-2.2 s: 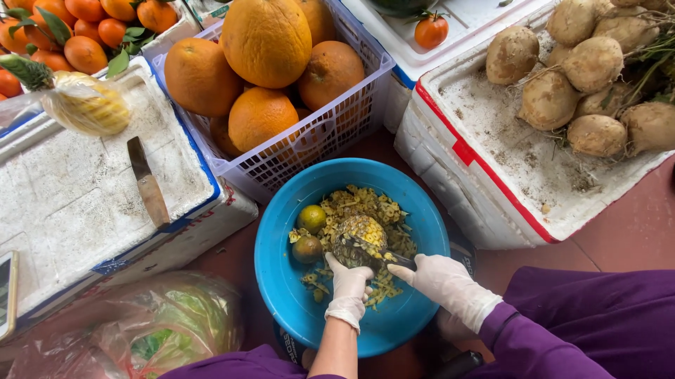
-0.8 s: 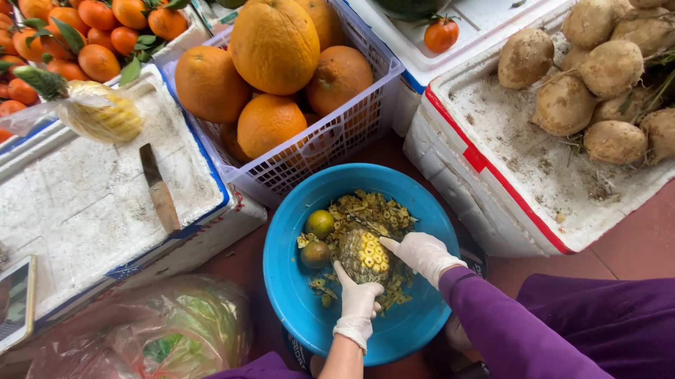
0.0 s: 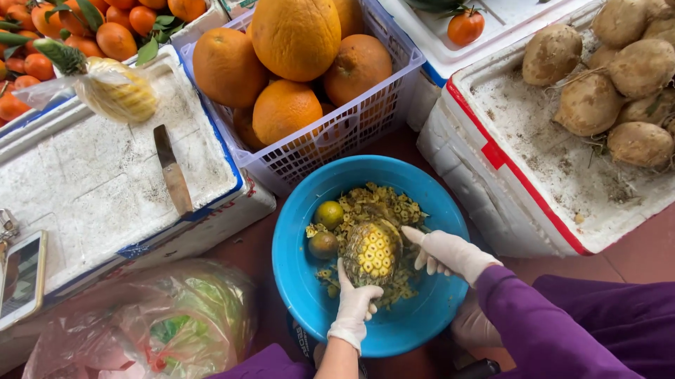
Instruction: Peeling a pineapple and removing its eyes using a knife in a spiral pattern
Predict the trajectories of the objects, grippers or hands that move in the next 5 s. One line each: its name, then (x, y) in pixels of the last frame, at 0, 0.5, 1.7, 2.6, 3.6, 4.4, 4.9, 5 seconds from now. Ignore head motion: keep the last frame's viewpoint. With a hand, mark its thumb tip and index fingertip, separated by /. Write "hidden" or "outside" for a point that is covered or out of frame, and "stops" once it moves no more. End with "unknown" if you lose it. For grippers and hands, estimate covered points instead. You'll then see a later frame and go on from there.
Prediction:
partly peeled pineapple: (371, 254) (375, 244) stops
dark-bladed knife with reddish handle: (399, 226) (415, 272) (414, 263) (409, 260) (403, 251) (410, 254) stops
left hand: (380, 293)/(339, 259) (375, 276)/(334, 247) (386, 269)/(340, 245) (384, 282)/(344, 251) stops
right hand: (403, 227)/(415, 272) (421, 288)/(452, 285) (413, 275)/(447, 278) (401, 269)/(432, 273) (401, 265)/(430, 260) (410, 264)/(445, 274) stops

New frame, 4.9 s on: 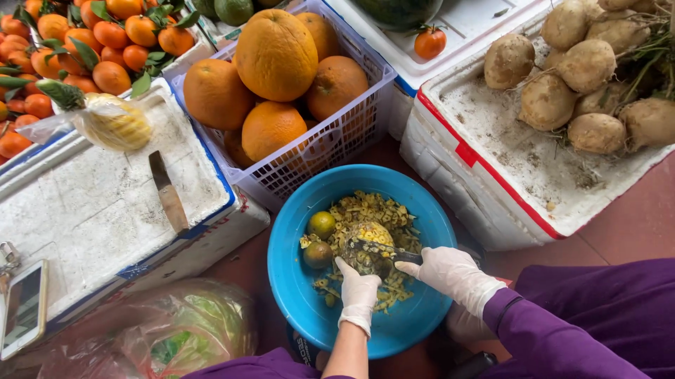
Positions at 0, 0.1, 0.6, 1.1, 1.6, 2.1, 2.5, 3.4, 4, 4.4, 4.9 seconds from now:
dark-bladed knife with reddish handle: (401, 255) (400, 254) (390, 244) (384, 236) (390, 227) (390, 228) (389, 228) (397, 260) (388, 240) (393, 240) (398, 255)
left hand: (377, 282)/(333, 258) (377, 282)/(334, 258) (376, 283)/(335, 258) (377, 282)/(335, 256) (377, 292)/(334, 261) (374, 299)/(334, 265) (373, 297)/(333, 265) (372, 277)/(331, 259) (377, 279)/(336, 260) (376, 279)/(338, 263) (369, 273)/(344, 254)
right hand: (397, 264)/(430, 269) (397, 263)/(431, 271) (380, 250)/(416, 267) (375, 240)/(407, 250) (375, 230)/(404, 258) (378, 230)/(404, 260) (379, 231)/(404, 262) (395, 270)/(429, 274) (382, 245)/(414, 250) (390, 246)/(420, 252) (444, 286)/(403, 266)

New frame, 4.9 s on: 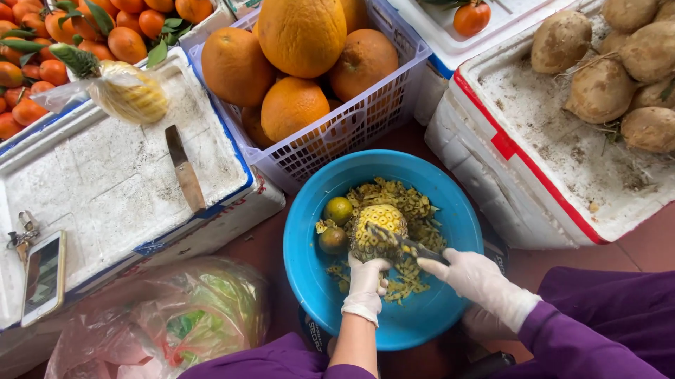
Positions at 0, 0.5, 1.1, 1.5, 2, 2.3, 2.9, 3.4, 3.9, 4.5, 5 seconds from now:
dark-bladed knife with reddish handle: (417, 248) (408, 234) (414, 220) (412, 228) (430, 216) (463, 245) (511, 266) (504, 239) (482, 266) (436, 254) (421, 261)
left hand: (386, 266)/(361, 245) (390, 262)/(366, 247) (391, 266)/(365, 247) (392, 264)/(366, 246) (390, 266)/(365, 247) (394, 264)/(361, 252) (390, 266)/(365, 248) (392, 266)/(364, 249) (386, 247)/(388, 248) (381, 276)/(337, 239) (380, 263)/(339, 235)
right hand: (463, 283)/(421, 260) (404, 241)/(436, 253) (408, 223)/(432, 258) (411, 235)/(438, 253) (446, 225)/(457, 266) (474, 253)/(487, 283) (530, 272)/(557, 301) (545, 272)/(531, 243) (528, 277)/(507, 246) (448, 278)/(457, 284) (430, 278)/(465, 281)

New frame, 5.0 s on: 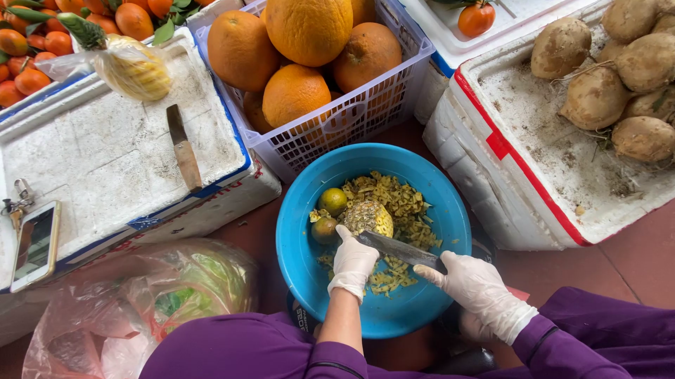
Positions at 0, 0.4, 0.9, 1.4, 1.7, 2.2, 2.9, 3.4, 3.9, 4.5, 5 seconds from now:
partly peeled pineapple: (366, 224) (368, 221) (366, 224) (364, 230) (365, 234) (362, 241) (360, 237) (362, 228) stops
dark-bladed knife with reddish handle: (411, 255) (403, 246) (405, 242) (387, 224) (396, 230) (390, 223) (399, 218) (402, 256) (394, 240) (389, 228) (408, 230)
left hand: (371, 254)/(334, 225) (375, 253)/(337, 227) (372, 262)/(336, 231) (370, 268)/(334, 234) (366, 272)/(334, 237) (363, 281)/(330, 240) (363, 276)/(330, 241) (366, 261)/(334, 241) (370, 263)/(336, 243) (369, 266)/(336, 243) (368, 268)/(335, 243)
right hand: (419, 271)/(452, 277) (405, 253)/(435, 263) (408, 250)/(436, 260) (384, 226)/(413, 248) (397, 233)/(423, 255) (393, 228)/(417, 266) (400, 215)/(413, 257) (405, 269)/(437, 272) (398, 252)/(427, 251) (390, 234)/(419, 245) (409, 216)/(405, 262)

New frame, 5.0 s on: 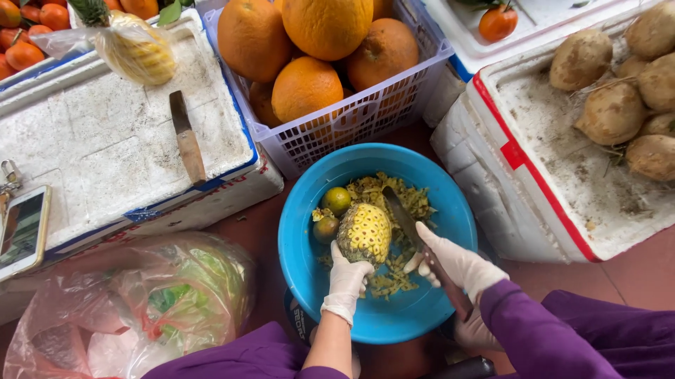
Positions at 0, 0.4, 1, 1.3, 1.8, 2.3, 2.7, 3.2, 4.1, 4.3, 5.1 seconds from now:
dark-bladed knife with reddish handle: (415, 235) (421, 254) (383, 240) (414, 227) (413, 262) (396, 240) (406, 246) (409, 248) (409, 244) (395, 227) (400, 233)
left hand: (372, 272)/(338, 243) (371, 251)/(340, 254) (382, 259)/(365, 251) (377, 266)/(335, 240) (379, 263)/(340, 246) (384, 263)/(342, 246) (383, 264)/(343, 249) (383, 268)/(344, 248) (381, 269)/(342, 248) (380, 269)/(341, 248) (372, 284)/(340, 250)
right hand: (417, 221)/(410, 267) (414, 233)/(411, 281) (388, 250)/(402, 278) (423, 241)/(428, 266) (422, 277)/(449, 278) (395, 248)/(422, 248) (407, 257)/(434, 254) (410, 258)/(435, 258) (395, 246)/(422, 255) (389, 230)/(416, 237) (401, 235)/(425, 275)

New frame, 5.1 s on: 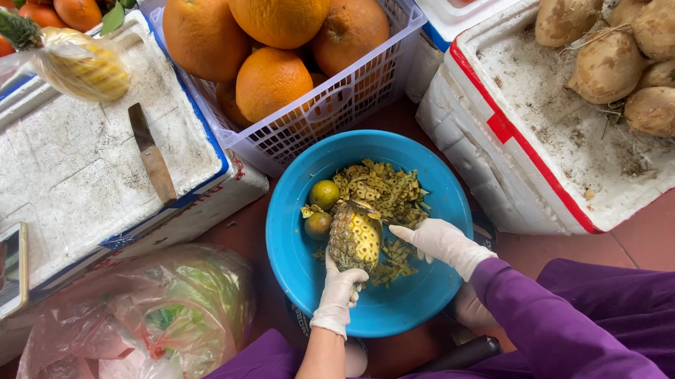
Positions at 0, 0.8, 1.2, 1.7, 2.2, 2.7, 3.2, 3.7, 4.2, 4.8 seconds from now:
partly peeled pineapple: (355, 237) (357, 222) (361, 224) (363, 222) (361, 223) (362, 226) (361, 232) (362, 237) (362, 227) (366, 227)
dark-bladed knife with reddish handle: (388, 222) (405, 250) (406, 214) (410, 248) (390, 230) (385, 215) (385, 209) (384, 203) (398, 222) (399, 226)
left hand: (366, 277)/(332, 245) (373, 257)/(332, 239) (376, 261)/(336, 236) (369, 260)/(332, 237) (371, 263)/(333, 236) (372, 264)/(333, 237) (367, 270)/(331, 238) (371, 279)/(333, 239) (376, 263)/(339, 243) (383, 264)/(345, 245)
right hand: (389, 225)/(419, 262) (410, 266)/(439, 255) (402, 218)/(424, 253) (418, 262)/(447, 253) (388, 239)/(419, 238) (381, 218)/(409, 223) (380, 216)/(412, 234) (375, 206)/(407, 239) (409, 233)/(433, 238) (415, 262)/(416, 236)

